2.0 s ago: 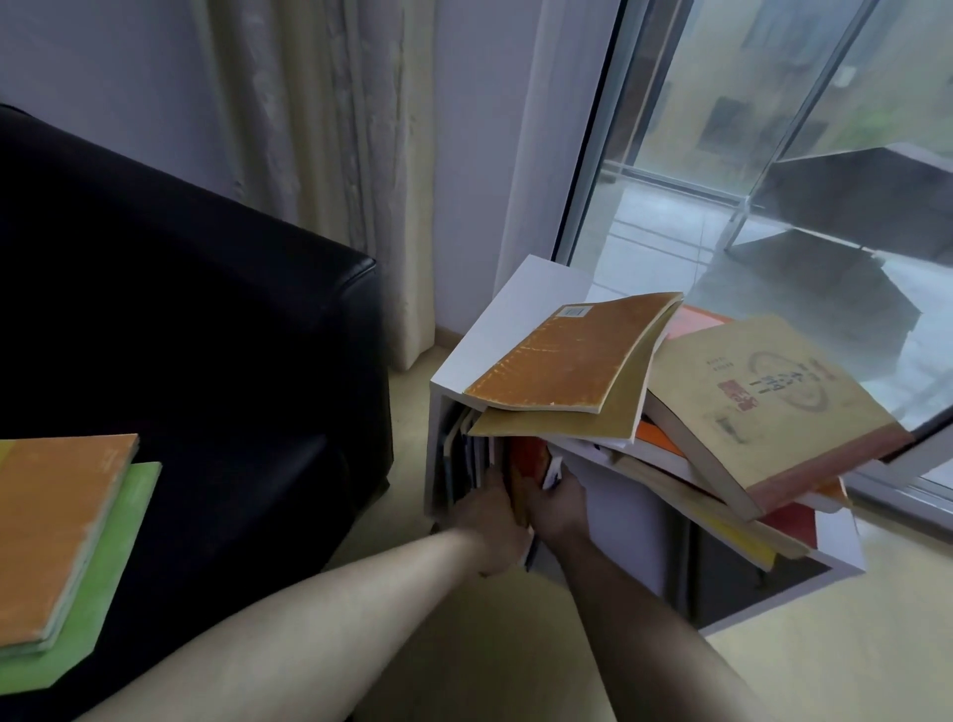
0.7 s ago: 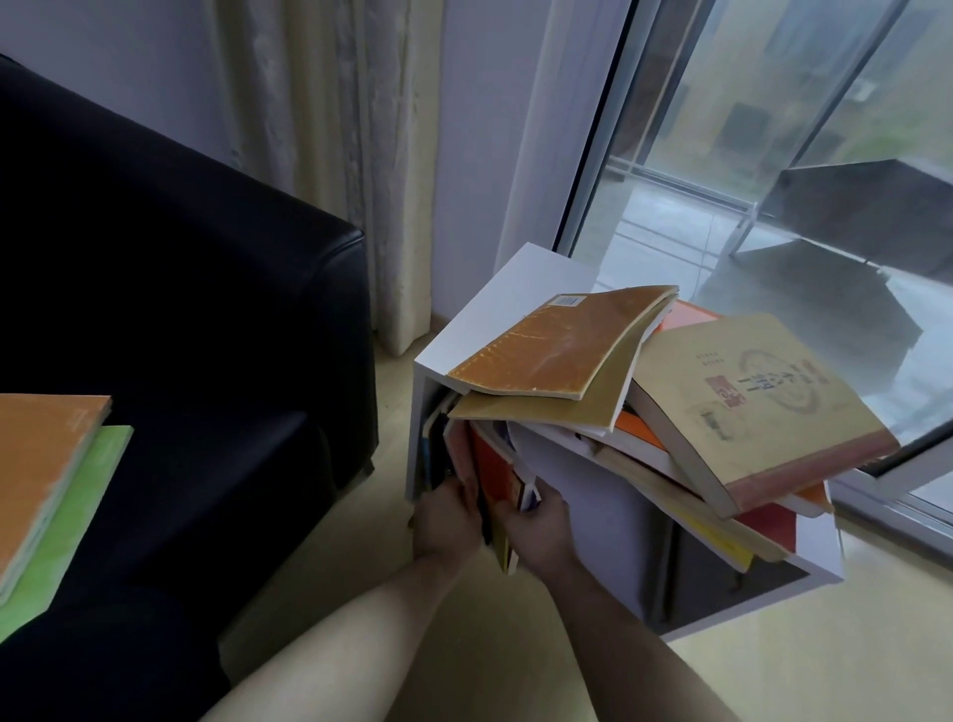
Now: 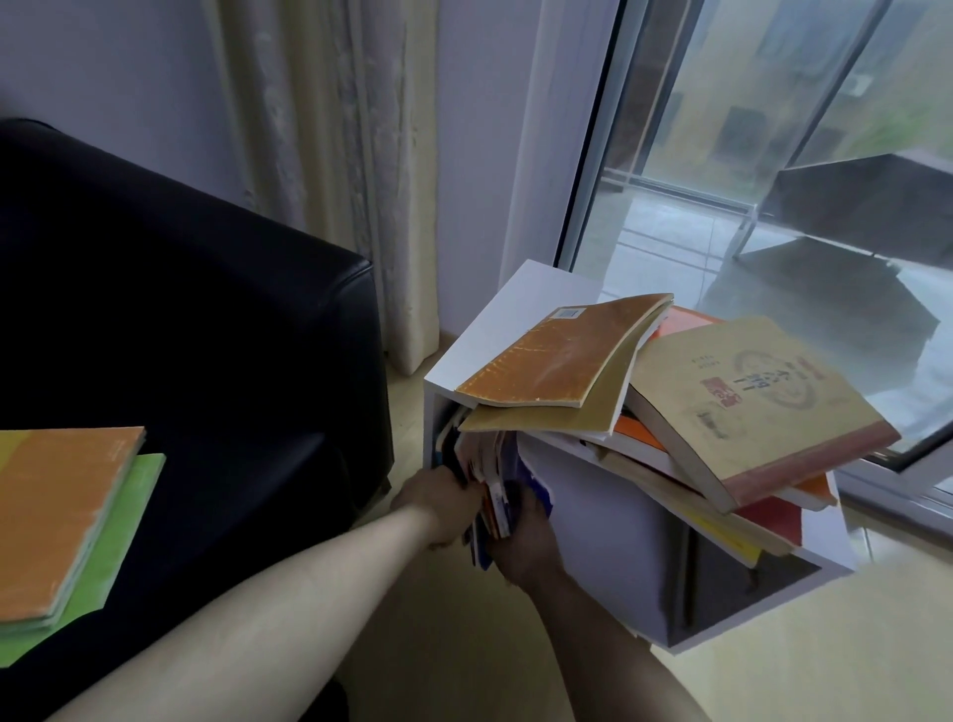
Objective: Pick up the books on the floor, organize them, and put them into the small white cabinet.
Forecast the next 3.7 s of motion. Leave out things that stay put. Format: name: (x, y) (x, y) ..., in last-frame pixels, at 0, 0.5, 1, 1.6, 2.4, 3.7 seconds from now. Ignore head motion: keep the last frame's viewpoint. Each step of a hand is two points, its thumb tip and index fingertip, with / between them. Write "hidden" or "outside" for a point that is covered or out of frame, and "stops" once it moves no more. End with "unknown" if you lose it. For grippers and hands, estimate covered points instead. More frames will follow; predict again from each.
bunch of thin books with colorful spines: (485, 479) (487, 456) (492, 526) stops
dark blue book: (530, 488) (539, 498) (535, 517) (526, 486) (522, 492) (536, 503)
left hand: (478, 477)/(467, 516) (519, 492)/(500, 512) (464, 475)/(503, 456) (453, 485)/(488, 472) (465, 482)/(500, 472) (469, 476)/(500, 455)
right hand: (475, 527)/(502, 483) (485, 534)/(499, 494) (512, 567)/(517, 565) (514, 519)/(510, 513) (512, 544)/(519, 535) (511, 563)/(527, 526)

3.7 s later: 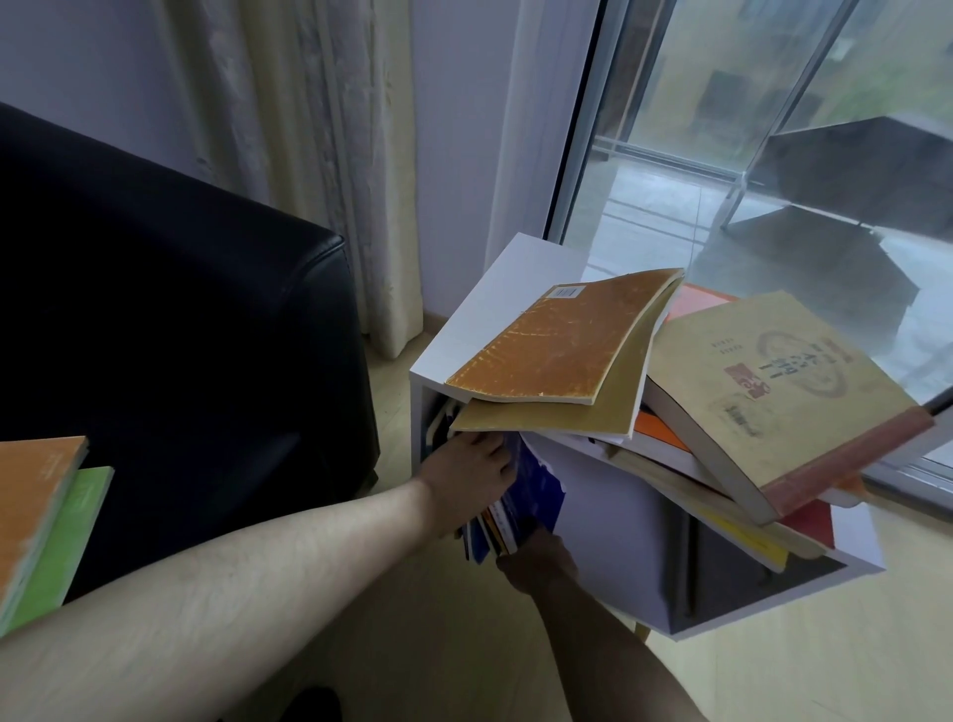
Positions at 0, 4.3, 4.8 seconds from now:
bunch of thin books with colorful spines: (488, 527) (464, 472) (470, 468)
dark blue book: (535, 496) (502, 483) (502, 484)
left hand: (463, 472)/(496, 449) (483, 506)/(445, 515) (492, 510)/(449, 487)

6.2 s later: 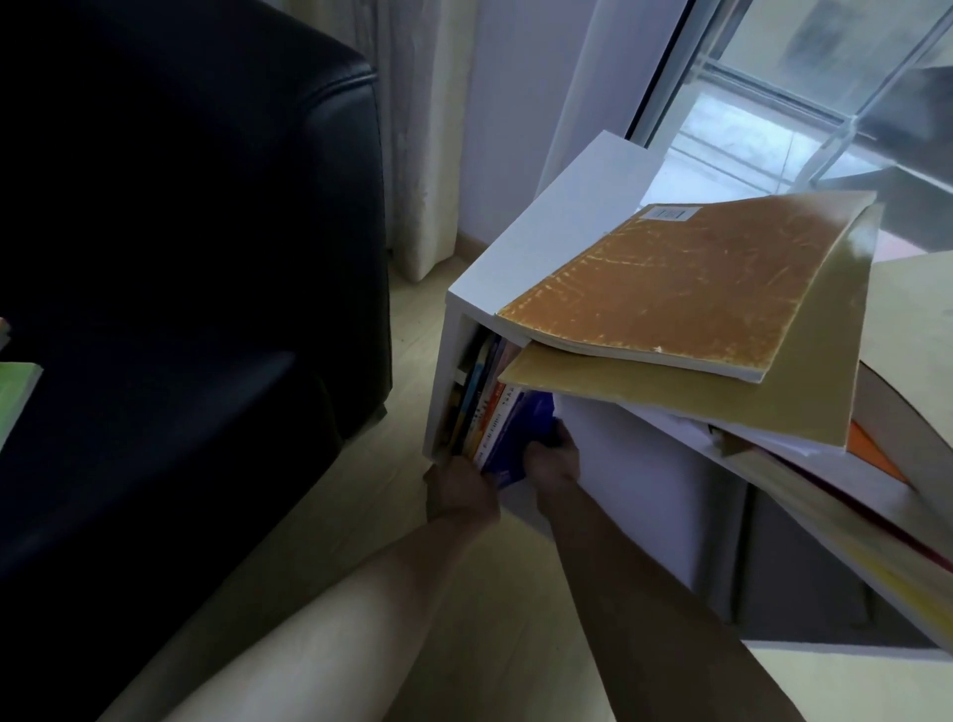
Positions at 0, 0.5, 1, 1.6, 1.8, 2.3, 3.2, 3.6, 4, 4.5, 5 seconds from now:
bunch of thin books with colorful spines: (488, 408) (491, 412) (492, 410) (487, 422) (493, 448) (487, 482) stops
dark blue book: (526, 429) (525, 422) (530, 422) (528, 428) (533, 443) (657, 609) stops
worn orange-brown book: (688, 286) (688, 286) (688, 286) (688, 286) (688, 286) (688, 286) (738, 272) (774, 241) (805, 260) (653, 260) (779, 279)
left hand: (488, 468)/(471, 468) (491, 463)/(466, 456) (495, 466)/(473, 453) (425, 490)/(436, 449) (441, 507)/(450, 475) (487, 526)/(483, 450) (653, 365)/(675, 291) (617, 289)/(630, 270) (624, 333)/(611, 330) (534, 334)/(570, 261) (487, 433)/(534, 315)
right hand: (531, 454)/(530, 419) (526, 411)/(520, 404) (511, 460)/(518, 422) (521, 489)/(526, 450) (549, 522)/(523, 464) (763, 609)/(735, 542) outside outside outside (873, 607)/(876, 541) (745, 565)/(769, 504)

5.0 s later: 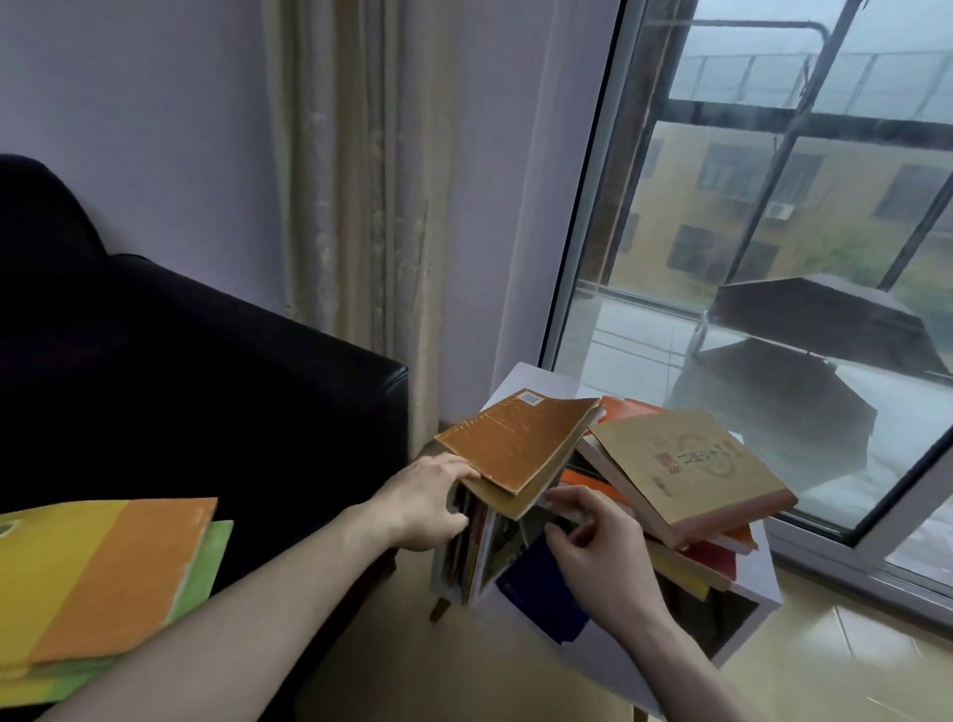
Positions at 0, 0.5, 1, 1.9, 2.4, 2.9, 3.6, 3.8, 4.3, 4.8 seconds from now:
green Advance English 7 textbook: (204, 569) (204, 569) (195, 595) (457, 515) (573, 500) (629, 552) (680, 474) stops
pair of orange and green English textbooks: (89, 578) (89, 578) (80, 571) (362, 648) (469, 637) (504, 540) (485, 501) (520, 566) (498, 582) (481, 537)
left hand: (468, 511)/(482, 462) (65, 644)/(41, 568) (26, 677)/(65, 587) (432, 514)/(421, 493) (521, 444)/(548, 498) (528, 447)/(556, 482) (447, 416)/(481, 446) (487, 466)/(519, 501) (477, 484)/(499, 521) (365, 432)/(393, 470)
right hand: (551, 527)/(541, 498) (260, 561)/(252, 521) (257, 575)/(253, 539) (523, 546)/(523, 525) (640, 517)/(616, 511) (684, 564)/(664, 550) (747, 492)/(778, 476) (675, 533)/(677, 516) (571, 592)/(549, 610) (604, 538)/(588, 523)

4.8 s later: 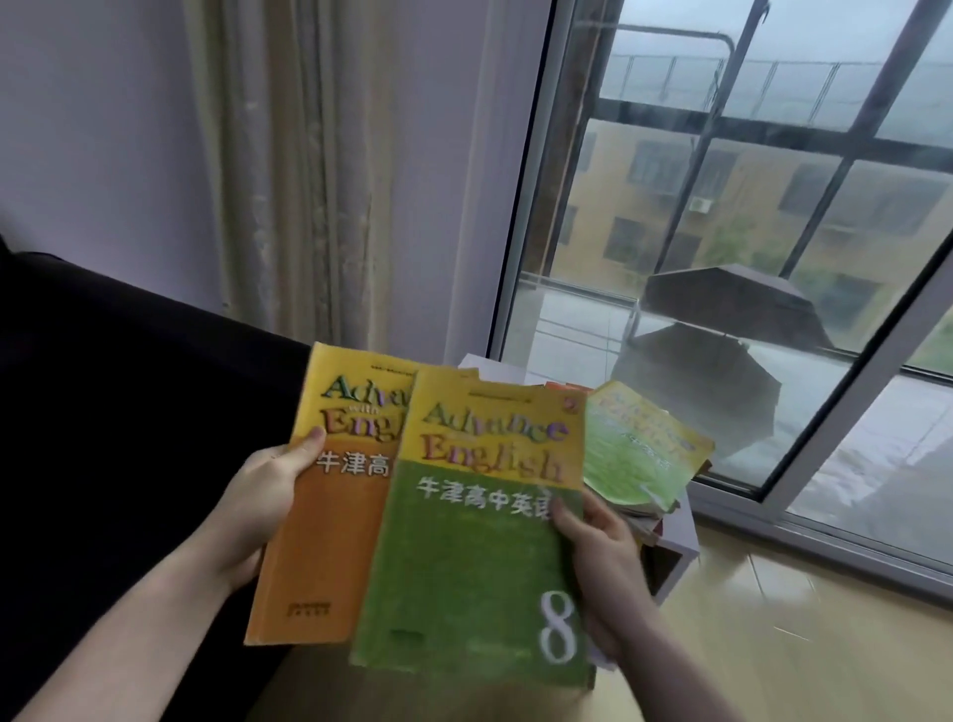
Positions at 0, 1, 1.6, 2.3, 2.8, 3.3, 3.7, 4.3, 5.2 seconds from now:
dark blue book: (510, 564) (510, 564) (510, 564) (510, 564) (510, 564) (513, 546) (518, 557) (519, 556) (460, 534)
pair of orange and green English textbooks: (439, 521) (369, 657) (463, 697) (509, 648) (542, 632) (557, 586) (557, 592) (558, 591) (488, 552)
left hand: (324, 428)/(353, 463) (300, 574)/(333, 615) (455, 644)/(435, 647) (503, 668)/(485, 693) (442, 676)/(464, 631) (483, 589)/(489, 585) (498, 583)/(485, 582) (501, 556)/(495, 567) (447, 566)/(453, 587)
right hand: (550, 508)/(536, 496) (427, 622)/(401, 638) (498, 646)/(486, 679) (525, 587)/(504, 642) (584, 599)/(574, 620) (576, 580)/(567, 582) (588, 595)/(575, 591) (583, 587)/(572, 583) (510, 531)/(504, 532)

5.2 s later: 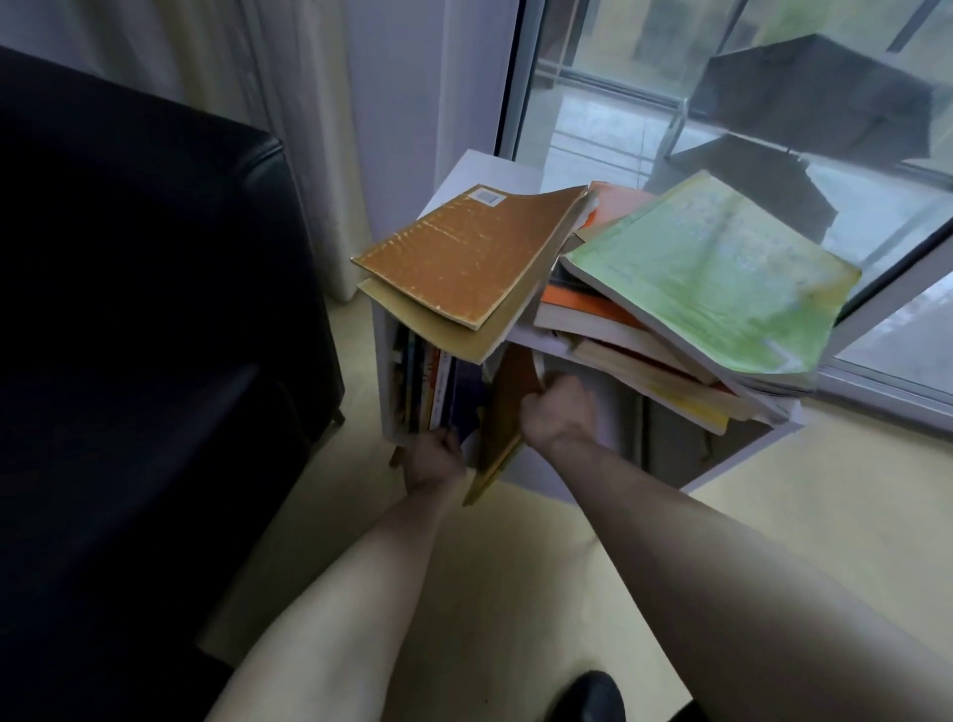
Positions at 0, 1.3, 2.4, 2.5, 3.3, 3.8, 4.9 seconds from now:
dark blue book: (466, 396) (441, 405) (449, 397) (451, 399) (454, 394) (454, 394) hidden
pair of orange and green English textbooks: (503, 420) (455, 418) (463, 415) (470, 415) (475, 422) (476, 423) (480, 413)
left hand: (450, 429)/(459, 451) (413, 455)/(424, 437) (452, 452)/(450, 443) (456, 451)/(454, 440) (440, 439)/(418, 429) (449, 404)/(432, 414) (451, 429)/(436, 421)
right hand: (533, 395)/(524, 395) (436, 390)/(457, 368) (456, 381)/(465, 378) (463, 387)/(470, 383) (454, 380)/(470, 385) (462, 382)/(475, 388) (449, 418)/(474, 375)

